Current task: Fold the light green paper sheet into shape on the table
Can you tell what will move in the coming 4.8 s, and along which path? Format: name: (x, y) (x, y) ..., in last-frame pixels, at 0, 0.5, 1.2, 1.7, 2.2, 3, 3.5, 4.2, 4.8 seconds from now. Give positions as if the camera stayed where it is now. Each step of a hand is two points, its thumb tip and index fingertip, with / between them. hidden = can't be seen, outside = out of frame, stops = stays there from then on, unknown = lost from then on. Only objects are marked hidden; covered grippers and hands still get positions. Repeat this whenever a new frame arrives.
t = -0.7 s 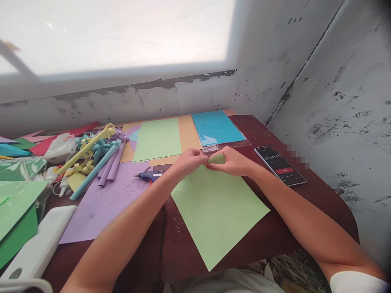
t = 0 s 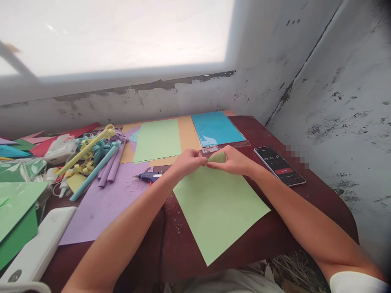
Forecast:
light green paper sheet: (218, 206) (218, 201) (216, 204) (218, 200) (220, 204) (225, 202) (231, 197) (235, 192) (233, 192)
left hand: (205, 164)/(199, 163) (203, 160)/(197, 162) (206, 164)/(199, 165) (201, 164)/(194, 164) (203, 165)/(198, 167) (203, 165)/(197, 166) (199, 163)/(193, 164) (195, 161)/(191, 163) (207, 159)/(208, 163)

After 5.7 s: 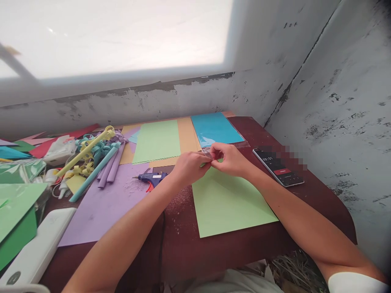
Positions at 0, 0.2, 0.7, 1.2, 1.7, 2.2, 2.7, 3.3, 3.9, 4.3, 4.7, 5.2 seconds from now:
light green paper sheet: (229, 196) (226, 192) (222, 194) (220, 175) (220, 197) (217, 207) (218, 204) (216, 200) (217, 199) (216, 193) (219, 188) (221, 179)
left hand: (208, 162)/(212, 167) (207, 160)/(210, 164) (206, 161)/(208, 166) (202, 152)/(202, 156) (205, 158)/(202, 156) (204, 162)/(198, 162) (203, 164)/(197, 163) (201, 163)/(195, 162) (200, 163)/(193, 162) (197, 163)/(191, 163) (194, 162)/(188, 161) (189, 159)/(185, 160)
right hand: (214, 162)/(215, 159) (221, 157)/(222, 155) (219, 157)/(219, 157) (234, 136)/(232, 135) (212, 158)/(215, 158) (205, 165)/(218, 168) (206, 164)/(219, 169) (207, 160)/(207, 166) (207, 160)/(204, 162) (208, 160)/(207, 159) (212, 154)/(209, 156) (217, 146)/(218, 150)

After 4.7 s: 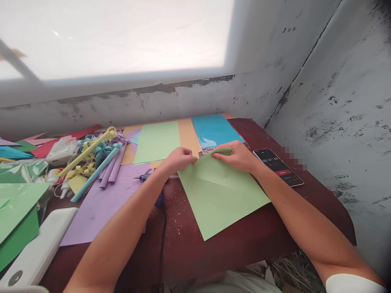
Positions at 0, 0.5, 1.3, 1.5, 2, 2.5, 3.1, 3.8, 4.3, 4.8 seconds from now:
light green paper sheet: (220, 189) (222, 180) (219, 168) (219, 167) (219, 164) (220, 165) (217, 175) (220, 178) (224, 191) (228, 193)
left hand: (195, 163)/(189, 162) (190, 160)/(186, 161) (190, 147)/(186, 150) (189, 147)/(186, 149) (195, 158)/(194, 157) (201, 162)/(199, 160) (209, 148)/(220, 161) (202, 142)/(204, 143) (198, 164)/(198, 150) (204, 155)/(200, 154)
right hand: (213, 155)/(210, 157) (218, 147)/(218, 151) unknown

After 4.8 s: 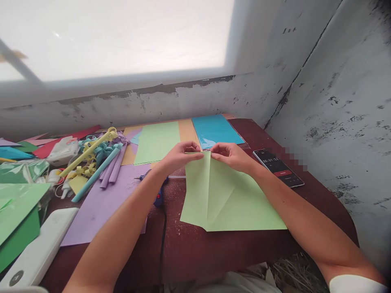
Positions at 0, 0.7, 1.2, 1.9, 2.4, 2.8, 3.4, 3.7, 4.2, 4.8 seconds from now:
left hand: (205, 156)/(200, 154) (211, 159)/(208, 161) (211, 157)/(206, 161) (212, 155)/(205, 160) (211, 160)/(205, 165) stops
right hand: (210, 156)/(211, 156) (208, 159)/(209, 161) (209, 158)/(209, 162) (209, 157)/(208, 160) (208, 161)/(209, 164) (208, 159)/(210, 163) stops

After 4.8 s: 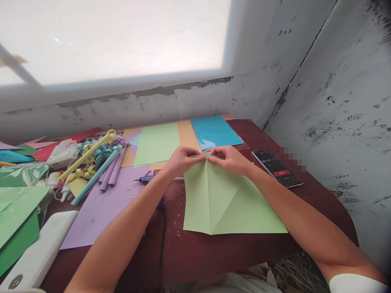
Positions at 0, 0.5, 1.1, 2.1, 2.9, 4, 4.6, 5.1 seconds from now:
left hand: (210, 157)/(201, 164) (210, 157)/(202, 163) (210, 160)/(202, 164) (210, 162)/(194, 165) (209, 166)/(195, 169) (209, 175)/(194, 173) (208, 173)/(198, 172) (208, 171)/(196, 173)
right hand: (208, 159)/(210, 162) (208, 159)/(210, 162) (207, 159)/(210, 162) (207, 160)/(210, 160) (207, 165)/(208, 161) (209, 169)/(207, 162) (208, 168)/(208, 161) (208, 174)/(206, 166)

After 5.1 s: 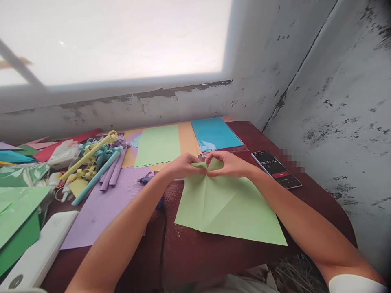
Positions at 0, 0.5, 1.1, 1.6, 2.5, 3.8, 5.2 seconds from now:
left hand: (209, 172)/(197, 174) (208, 175)/(195, 175) (207, 176)/(196, 175) (208, 177)/(196, 175) (207, 183)/(199, 181) (207, 182)/(193, 180) (204, 184)/(192, 181)

